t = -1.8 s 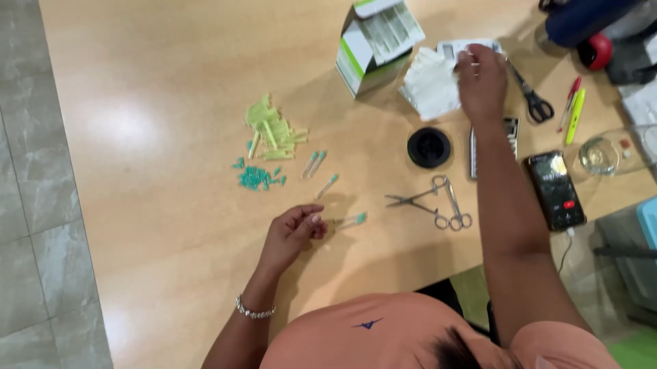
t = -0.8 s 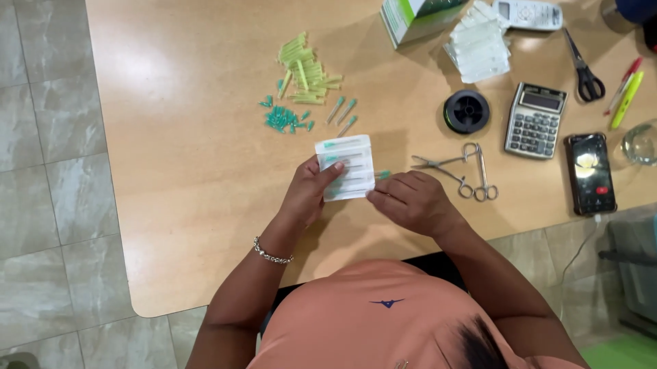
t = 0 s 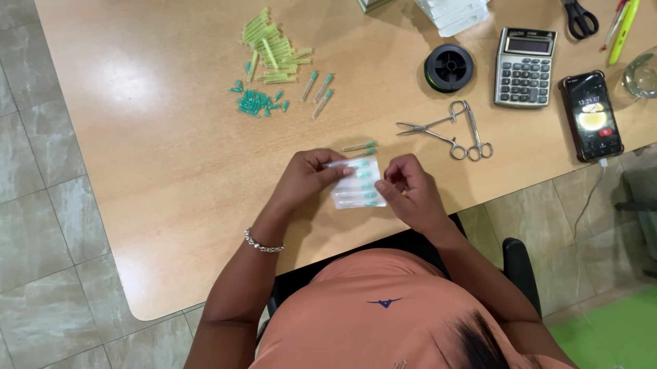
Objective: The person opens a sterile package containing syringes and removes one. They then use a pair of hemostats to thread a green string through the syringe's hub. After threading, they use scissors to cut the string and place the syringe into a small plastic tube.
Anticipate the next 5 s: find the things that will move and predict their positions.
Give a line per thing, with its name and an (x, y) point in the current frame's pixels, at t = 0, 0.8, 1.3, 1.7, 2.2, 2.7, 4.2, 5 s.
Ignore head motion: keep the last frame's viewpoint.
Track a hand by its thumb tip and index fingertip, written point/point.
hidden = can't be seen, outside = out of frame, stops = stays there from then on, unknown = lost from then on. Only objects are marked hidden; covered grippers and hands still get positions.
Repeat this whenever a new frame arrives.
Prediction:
white needle blister pack: (357, 182) (356, 183) (353, 178) (359, 174) (357, 171) (361, 167) (359, 157) (358, 147)
capped teal-hub needle: hidden hidden hidden (357, 157) (359, 153) (361, 149) hidden (355, 131)
left hand: (354, 171)/(352, 164) (352, 161)/(355, 161) (352, 156)/(353, 157) (363, 169)/(362, 164) (359, 165)/(357, 162) (366, 168)/(366, 163) (358, 173)/(353, 176) (358, 172)/(358, 178)
right hand: (378, 182)/(390, 175) (369, 156)/(382, 179) (362, 162)/(378, 175) (373, 163)/(379, 181) (366, 166)/(385, 185) (372, 159)/(376, 181) (366, 168)/(384, 182) (372, 160)/(388, 180)

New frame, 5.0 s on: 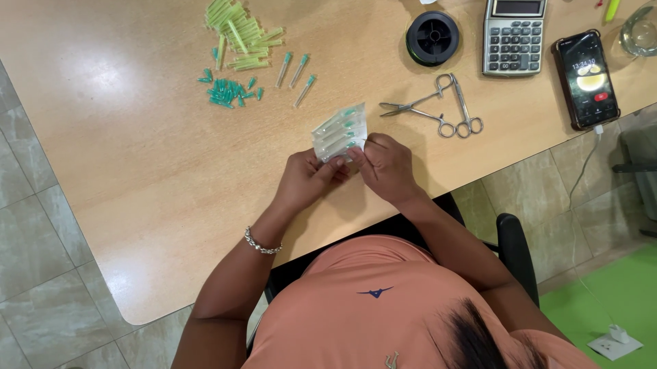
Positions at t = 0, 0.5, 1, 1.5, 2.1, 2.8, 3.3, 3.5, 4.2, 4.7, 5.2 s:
white needle blister pack: (340, 133) (331, 124) (339, 130) (306, 129) (320, 131) (309, 138) (324, 139) (331, 147) (337, 165) (336, 170) (304, 155)
capped teal-hub needle: (335, 118) (320, 104) (333, 111) (292, 108) (307, 111) (297, 117) (316, 118) (323, 127) (333, 144) (332, 146) (345, 94)
capped teal-hub needle: hidden (325, 118) (336, 123) (298, 117) (311, 117) (341, 102) (310, 68) stops
capped teal-hub needle: hidden (337, 152) (344, 156) (377, 118) hidden hidden hidden hidden hidden hidden hidden
left hand: (341, 161)/(342, 167) (337, 154)/(337, 166) (348, 156)/(348, 171) (296, 144)/(306, 160) (311, 143)/(324, 156) (300, 149)/(310, 170) (315, 147)/(327, 169) (321, 151)/(333, 172) (328, 167)/(333, 174) (324, 170)/(333, 169) (291, 159)/(300, 158)
right hand: (353, 148)/(372, 168) (381, 139)/(367, 145) (363, 149)/(362, 142) (397, 112)/(396, 109) (345, 116)/(341, 106) (360, 103)/(359, 93) (340, 108)/(336, 101) (343, 117)/(337, 109) (350, 136)/(339, 137) (347, 149)/(343, 140) (355, 101)/(356, 95)

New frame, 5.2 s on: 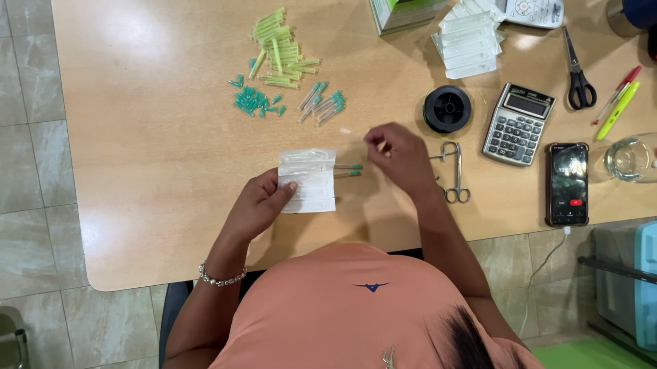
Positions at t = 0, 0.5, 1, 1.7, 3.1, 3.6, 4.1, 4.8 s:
white needle blister pack: (307, 181) (326, 184) (464, 43) (418, 62) stops
capped teal-hub needle: (358, 135) (354, 117) stops
thin green thread: hidden hidden hidden hidden hidden hidden (380, 200) (318, 178)
left hand: (294, 182)/(302, 182) (313, 186)/(320, 183) (307, 189)/(313, 182) (323, 194)/(328, 186) (321, 196)/(327, 189) (361, 187)/(351, 129) (357, 167)/(365, 181) (285, 161)/(293, 176)
right hand: (366, 145)/(368, 140) (346, 167)/(343, 152) (494, 38)/(519, 30) (465, 150)/(475, 131) (566, 54)/(575, 47) (392, 159)/(392, 155) (438, 247)/(446, 247) (537, 247)/(544, 245)

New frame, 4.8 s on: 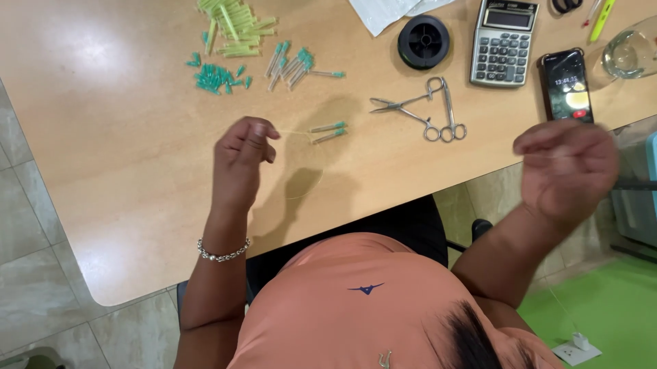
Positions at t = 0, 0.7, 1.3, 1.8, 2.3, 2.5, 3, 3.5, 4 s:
teal-hub needle: (327, 127) (335, 124) (313, 93) (316, 98) (345, 73) (327, 93) (302, 87) (290, 87) (290, 86)
thin green thread: (300, 133) hidden hidden (367, 170) (350, 140) (343, 127) (323, 91) (327, 96) (327, 106)
clear needle cap: (321, 128) (311, 110) (302, 94) (307, 100) hidden hidden hidden hidden hidden
left hand: (261, 124)/(275, 139) (329, 122)/(332, 118) (311, 99)/(305, 95) (314, 99)/(310, 99) (305, 102)/(298, 90) (321, 103)/(315, 90) (298, 91)/(299, 81) (284, 88)/(289, 78) (284, 85)/(289, 77)
right hand: (551, 153)/(558, 149) (474, 88)/(492, 77) (316, 90)/(315, 81) (321, 96)/(322, 89) (353, 71)/(351, 69) (331, 89)/(331, 86) (334, 86)/(332, 65) (324, 93)/(327, 93) (324, 103)/(345, 100)

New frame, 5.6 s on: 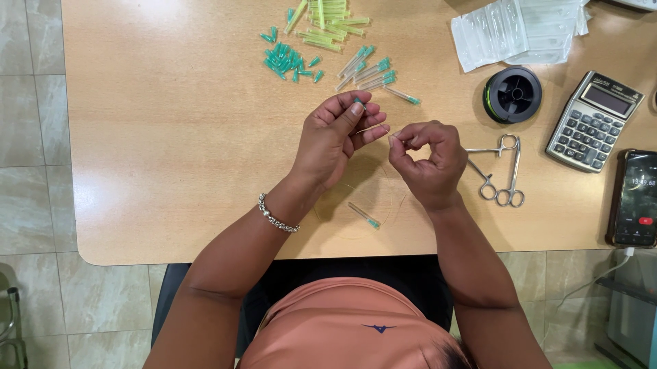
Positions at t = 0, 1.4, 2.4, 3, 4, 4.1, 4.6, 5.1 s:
teal-hub needle: (361, 106) (352, 97) (349, 92) (366, 108) (365, 104) (364, 104) (379, 128) (377, 122)
thin green thread: (390, 138) (382, 139) (382, 137) (378, 138) (384, 153) (383, 151) (442, 126) (428, 91)
left hand: (360, 105)/(368, 96) (351, 97)/(357, 88) (349, 92)/(354, 80) (370, 111)/(372, 95) (365, 108)/(366, 91) (364, 108)/(365, 91) (381, 128)/(385, 115) (377, 123)/(380, 108)
right hand: (394, 135)/(416, 146) (385, 134)/(401, 125) (384, 134)/(402, 114) (381, 135)/(402, 125) (605, 108)/(593, 108) (613, 109)/(600, 113) (371, 107)/(376, 96) (438, 87)/(446, 75)

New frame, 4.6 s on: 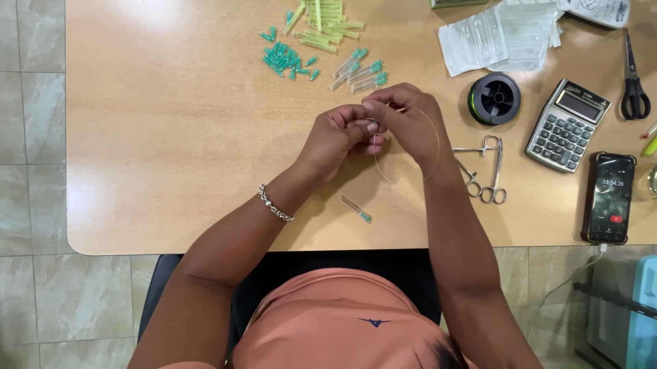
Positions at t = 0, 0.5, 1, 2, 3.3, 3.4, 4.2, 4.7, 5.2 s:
teal-hub needle: (373, 126) (371, 120) (375, 123) (375, 126) (377, 128) (378, 129) (315, 76) (333, 81) (370, 105)
thin green thread: (431, 125) (419, 92) (388, 101) (389, 99) (382, 108) (382, 108) (394, 83) (403, 66) (373, 28)
steel hemostat: (469, 162) (469, 162) (469, 162) (469, 162) (469, 162) (469, 162) (469, 162) (464, 156) (432, 162)
left hand: (375, 125)/(378, 114) (371, 120)/(373, 107) (375, 125)/(378, 112) (374, 127)/(378, 116) (377, 130)/(381, 118) (377, 130)/(382, 118) (313, 72)/(315, 66) (328, 81)/(329, 76) (359, 106)/(358, 97)
right hand: (365, 105)/(370, 95) (428, 89)/(435, 78) (407, 102)/(406, 87) (396, 94)/(399, 93) (387, 97)/(387, 103) (387, 96)/(386, 103) (371, 128)/(367, 117) (471, 188)/(474, 154) (445, 189)/(448, 155)

